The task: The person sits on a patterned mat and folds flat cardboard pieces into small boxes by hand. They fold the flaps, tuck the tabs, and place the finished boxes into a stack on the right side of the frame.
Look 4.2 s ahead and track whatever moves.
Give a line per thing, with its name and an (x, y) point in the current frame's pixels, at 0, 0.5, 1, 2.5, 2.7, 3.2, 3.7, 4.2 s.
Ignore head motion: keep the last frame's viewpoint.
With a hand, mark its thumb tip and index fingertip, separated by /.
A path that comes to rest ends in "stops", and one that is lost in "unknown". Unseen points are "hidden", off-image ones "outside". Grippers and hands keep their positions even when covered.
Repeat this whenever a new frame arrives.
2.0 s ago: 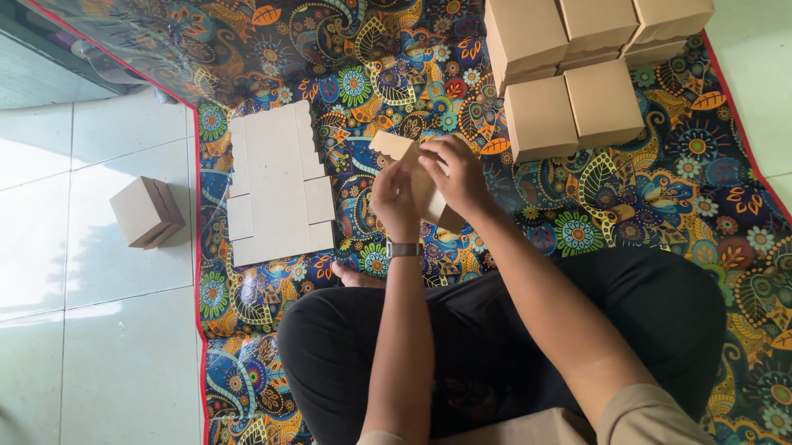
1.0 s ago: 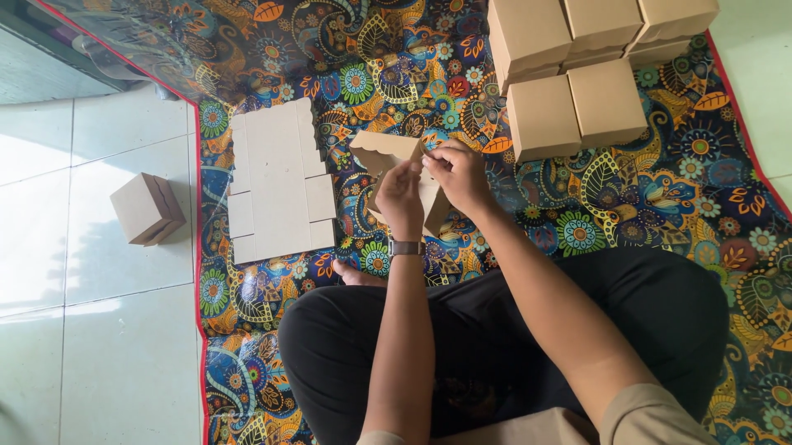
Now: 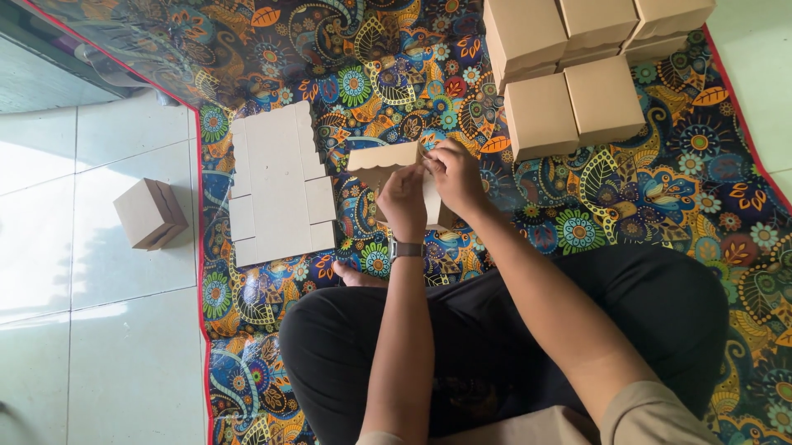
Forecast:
small brown cardboard box: (405, 184) (401, 185) (400, 189) (403, 197) (413, 191) (407, 194) (413, 207) (413, 200)
left hand: (423, 166)/(417, 168) (418, 168)/(418, 173) (423, 174)/(420, 181) (408, 169)/(413, 169) (406, 172)/(409, 166) (427, 174)/(430, 184) (418, 166)/(426, 180) (406, 163)/(413, 162)
right hand: (427, 158)/(428, 160) (429, 161)/(427, 158) (423, 183)/(426, 165) (414, 186)/(418, 160) (419, 183)/(422, 159) (419, 179)/(423, 154) (419, 189)/(420, 158) (424, 186)/(413, 152)

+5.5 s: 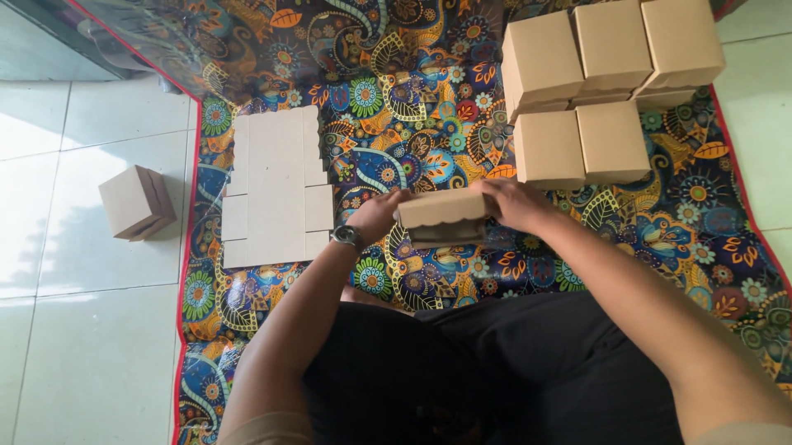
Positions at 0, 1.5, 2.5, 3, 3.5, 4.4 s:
small brown cardboard box: (443, 215) (440, 214) (446, 203) (722, 43) (697, 136) (683, 123)
left hand: (394, 217)/(411, 195) (422, 255)/(414, 207) (411, 224)/(436, 202) (415, 209)/(420, 169) (416, 225)/(429, 195) (418, 225)/(428, 196)
right hand: (497, 202)/(469, 195) (475, 240)/(451, 216) (470, 238)/(447, 208) (662, 103)/(706, 65) (648, 182)/(687, 153) (601, 194)/(606, 194)

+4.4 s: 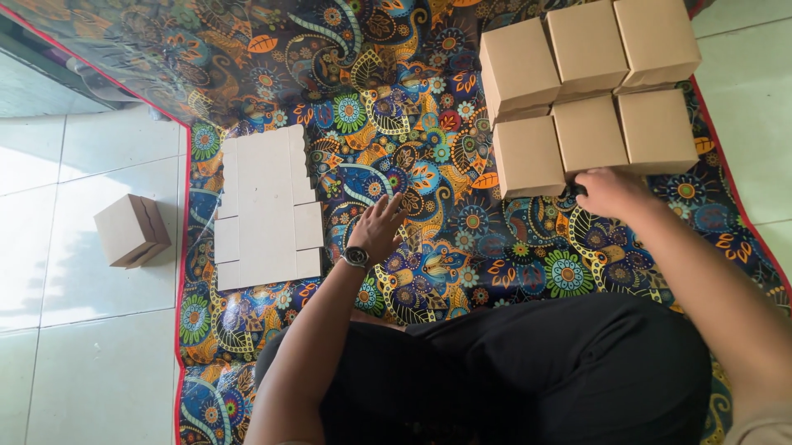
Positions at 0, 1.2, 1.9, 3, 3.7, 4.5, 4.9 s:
die-cut cardboard box blank: (266, 206) (266, 206) (273, 194) (263, 178) (265, 113) (401, 168) (414, 170)
left hand: (400, 239)/(408, 209) (325, 210)/(323, 204) (295, 259)/(300, 242) (265, 231)/(272, 230) (308, 183)/(322, 166) (406, 243)/(408, 242) (411, 243)/(411, 239)
right hand: (579, 198)/(585, 198) (602, 280)/(600, 253) (631, 270)/(631, 252) (647, 255)/(651, 239) (474, 239)/(471, 196) (429, 237)/(435, 234) (433, 234)/(430, 234)

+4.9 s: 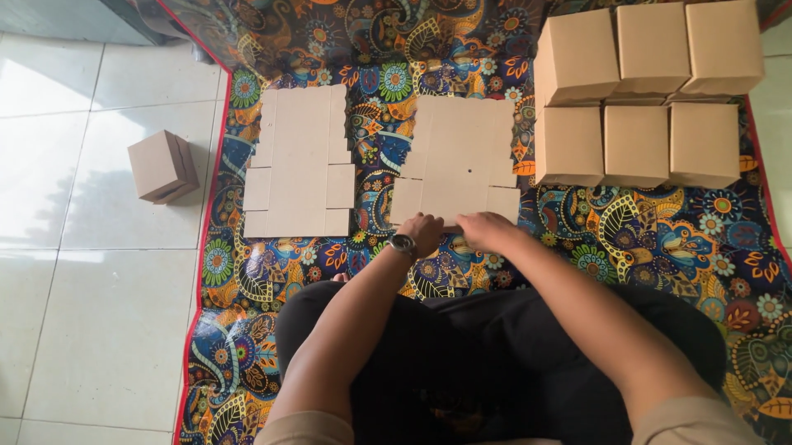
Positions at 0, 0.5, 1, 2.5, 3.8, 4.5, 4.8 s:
die-cut cardboard box blank: (458, 163) (457, 170) (459, 172) (456, 182) (460, 201) (466, 220) (467, 229)
left hand: (439, 237)/(439, 233) (442, 226)/(444, 214) (449, 236)/(445, 215) (467, 214)/(462, 212) (441, 198)/(438, 183) (465, 247)/(463, 237) (480, 251)/(464, 233)
right hand: (467, 231)/(462, 231) (470, 227)/(472, 223) (465, 238)/(469, 226) (466, 191)/(457, 188) (480, 262)/(469, 244) (465, 175)/(455, 152) (472, 166)/(464, 168)

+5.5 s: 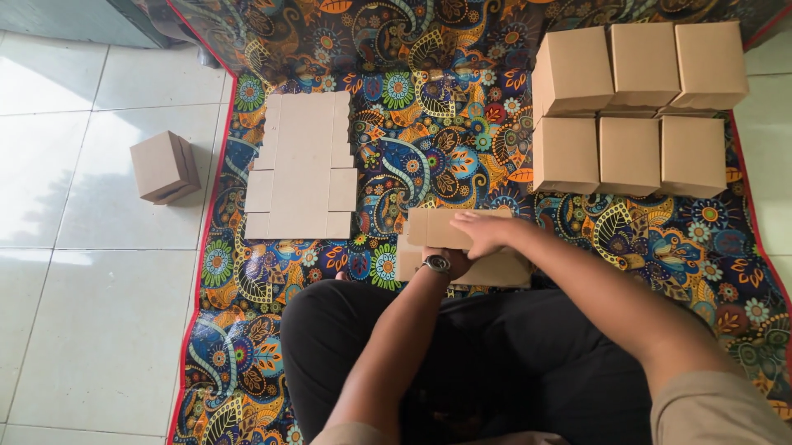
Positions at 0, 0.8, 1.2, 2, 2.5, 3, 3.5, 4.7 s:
die-cut cardboard box blank: (463, 244) (458, 242) (476, 241) (479, 237) (469, 232) (471, 228) (466, 225) (438, 156)
left hand: (469, 265)/(445, 246) (446, 236)/(441, 218) (462, 226)/(465, 208) (450, 186)/(457, 181) (457, 207)/(454, 179) (450, 204)/(444, 169) (435, 218)/(408, 210) (437, 217)/(437, 217)
right hand: (473, 254)/(447, 219) (469, 266)/(451, 233) (491, 206)/(474, 204) (483, 180)/(477, 180) (486, 193)/(473, 175) (503, 190)/(484, 162) (504, 215)/(520, 213) (495, 171)/(488, 172)

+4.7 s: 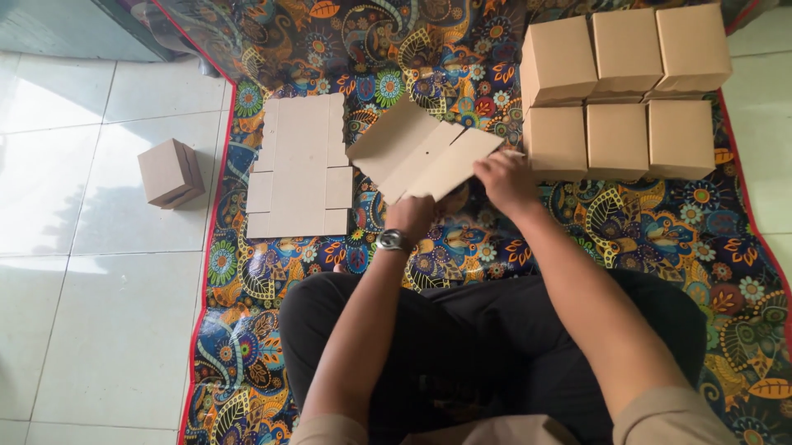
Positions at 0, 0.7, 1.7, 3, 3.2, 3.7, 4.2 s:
die-cut cardboard box blank: (423, 155) (437, 195) (437, 200) (434, 198) (438, 203) (435, 223) (447, 230)
left hand: (425, 216)/(426, 215) (483, 250)/(487, 247) (495, 266)/(493, 246) (497, 253)/(487, 224) (497, 265)/(485, 234) (472, 265)/(475, 238) (477, 257)/(470, 229)
right hand: (480, 167)/(473, 169) (525, 205)/(516, 203) (497, 237)/(508, 202) (514, 196)/(498, 193) (485, 179)/(487, 177) (477, 174)/(461, 164) (483, 220)/(486, 217)

